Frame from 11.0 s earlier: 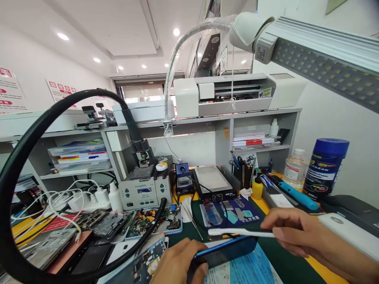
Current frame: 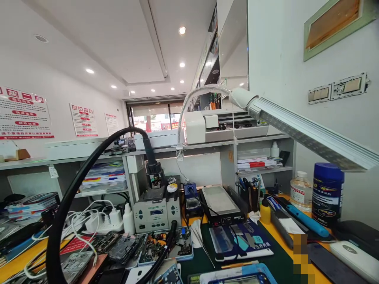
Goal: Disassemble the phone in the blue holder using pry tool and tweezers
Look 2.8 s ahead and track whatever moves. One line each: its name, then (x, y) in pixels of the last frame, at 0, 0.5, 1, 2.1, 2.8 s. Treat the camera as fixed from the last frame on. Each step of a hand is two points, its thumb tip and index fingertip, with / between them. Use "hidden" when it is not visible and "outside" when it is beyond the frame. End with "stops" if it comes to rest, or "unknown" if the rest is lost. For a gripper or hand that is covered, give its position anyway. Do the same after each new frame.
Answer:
blue phone frame with orange flex cable: (237, 281) (237, 281) (237, 281) (237, 281) outside

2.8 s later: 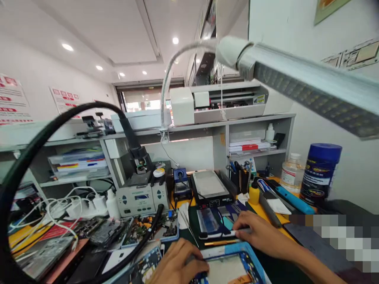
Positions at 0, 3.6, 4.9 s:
white cleaning toothbrush: (224, 234) (215, 211) (213, 210)
right hand: (236, 231)/(234, 233) (228, 215)/(230, 213) (215, 246)/(214, 238)

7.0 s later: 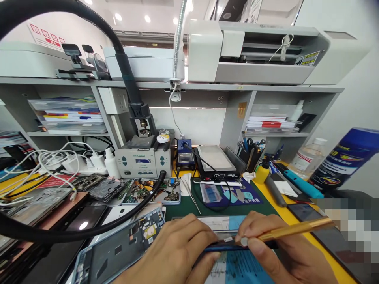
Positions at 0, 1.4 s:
right hand: (246, 237)/(246, 240) (246, 248)/(244, 252)

